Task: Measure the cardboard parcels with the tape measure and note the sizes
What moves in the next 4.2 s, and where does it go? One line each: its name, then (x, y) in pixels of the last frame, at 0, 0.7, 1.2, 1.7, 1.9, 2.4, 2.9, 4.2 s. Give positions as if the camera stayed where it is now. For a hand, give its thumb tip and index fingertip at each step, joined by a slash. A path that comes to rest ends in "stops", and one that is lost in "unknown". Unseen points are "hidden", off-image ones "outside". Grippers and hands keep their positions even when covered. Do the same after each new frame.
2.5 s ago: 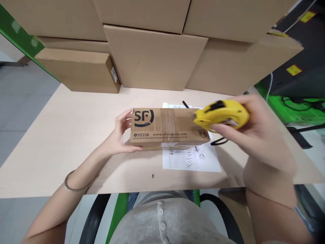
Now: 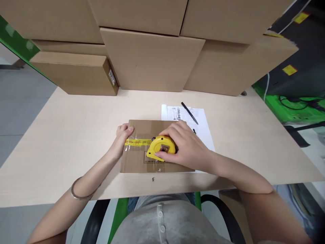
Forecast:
black pen: (189, 113) (187, 112) (207, 101) (211, 108) stops
right hand: (154, 154)/(160, 141) (187, 118)/(192, 120) (193, 108)/(196, 113) (189, 114)/(198, 116) stops

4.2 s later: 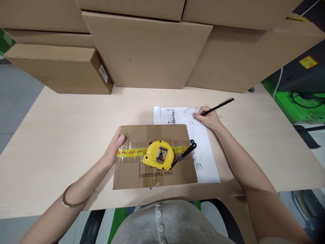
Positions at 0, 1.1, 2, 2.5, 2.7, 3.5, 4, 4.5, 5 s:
small cardboard parcel with yellow tape: (154, 155) (155, 156) (155, 154) (155, 154) (155, 154) (156, 155) (155, 153) (157, 152) (150, 165)
yellow tape measure: (159, 155) (159, 155) (159, 155) (159, 155) (158, 157) (152, 146) (208, 142) (157, 144) (192, 165)
black pen: (216, 107) (216, 106) (198, 107) (186, 117) stops
left hand: (125, 133)/(132, 128) (124, 134)/(132, 127) (126, 133)/(132, 129) (107, 140)/(126, 136) (108, 142)/(128, 138) (120, 148)/(128, 138) (121, 146)/(126, 138) (120, 147)/(127, 135) (123, 209)/(133, 166)
right hand: (192, 115)/(201, 117) (195, 116)/(202, 117) (193, 117)/(202, 122) (182, 127)/(179, 122) (155, 172)/(154, 144) (153, 155)/(145, 140) (206, 151)/(204, 137) (157, 153)/(148, 141) (190, 171)/(180, 163)

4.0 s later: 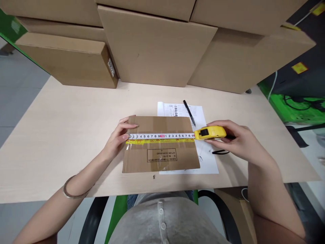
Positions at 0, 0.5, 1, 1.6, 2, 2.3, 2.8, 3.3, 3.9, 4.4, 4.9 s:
small cardboard parcel with yellow tape: (161, 143) (163, 142) (163, 145) (162, 142) (162, 141) (162, 140) (163, 141) (163, 141) (174, 138) stops
yellow tape measure: (211, 133) (164, 132) (198, 147) (194, 146) (182, 101) (182, 104) (196, 160) (209, 128) (211, 126) (165, 129) (239, 131)
left hand: (129, 135)/(133, 128) (128, 135)/(135, 125) (139, 182)/(147, 145) (159, 161)/(188, 164) (159, 163)/(197, 168) (159, 165)/(196, 166) (169, 173)/(197, 167) (128, 123)/(139, 118) (137, 164)/(125, 116) (136, 163)/(131, 131) (136, 163)/(136, 134)
right hand: (209, 141)/(207, 129) (165, 141)/(157, 129) (196, 154)/(189, 145) (198, 149)/(190, 152) (185, 107)/(176, 104) (183, 109)/(175, 106) (203, 160)/(192, 164) (206, 130)/(208, 128) (206, 141)/(209, 116) (166, 140)/(153, 121) (241, 141)/(232, 125)

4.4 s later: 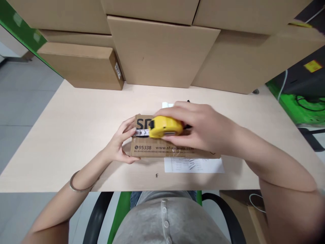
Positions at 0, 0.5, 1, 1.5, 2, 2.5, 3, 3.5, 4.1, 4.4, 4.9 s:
small cardboard parcel with yellow tape: (175, 137) (175, 136) (175, 136) (173, 138) (169, 143) (165, 138) (164, 138) (163, 140) stops
yellow tape measure: (167, 127) (242, 131) (241, 132) (143, 127) (171, 148) (165, 144) stops
black pen: (188, 102) (188, 102) (188, 102) (188, 102) (188, 102) (188, 102) (195, 107) (222, 104) (222, 109) stops
left hand: (139, 160)/(135, 129) (139, 160)/(140, 132) (139, 162)/(140, 134) (141, 161)/(127, 117) (137, 123)/(142, 119) (138, 119)/(140, 120) stops
right hand: (167, 137)/(155, 119) (244, 140)/(234, 124) (243, 140)/(234, 123) (149, 134)/(138, 123) (167, 155)/(165, 136) (175, 124)/(176, 118) (195, 113)/(199, 121) (199, 110)/(205, 113) (197, 114)/(205, 116) stops

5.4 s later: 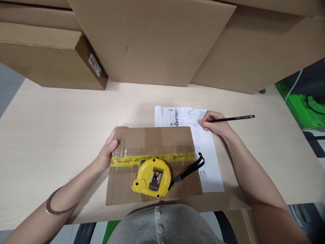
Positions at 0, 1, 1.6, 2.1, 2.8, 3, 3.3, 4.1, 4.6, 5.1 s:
yellow tape measure: (153, 178) (153, 178) (153, 178) (153, 178) (153, 178) (153, 178) (148, 178) (185, 156) (217, 154) (120, 162)
black pen: (227, 119) (227, 119) (228, 119) (227, 118) (183, 119) stops
left hand: (118, 138)/(127, 134) (118, 139)/(127, 134) (117, 139)/(127, 134) (118, 139)/(128, 133) (107, 146)/(114, 126) (97, 152)/(121, 142) (95, 142)/(124, 138) (114, 160)/(123, 139) (113, 159)/(122, 137) (88, 149)/(121, 137)
right hand: (196, 122)/(205, 123) (196, 123)/(207, 123) (196, 123)/(206, 123) (195, 123)/(206, 123) (196, 128)/(199, 138) (170, 183)/(173, 147) (143, 194)/(146, 163) (186, 168)/(177, 156) (214, 165)/(212, 152) (126, 166)/(108, 155)

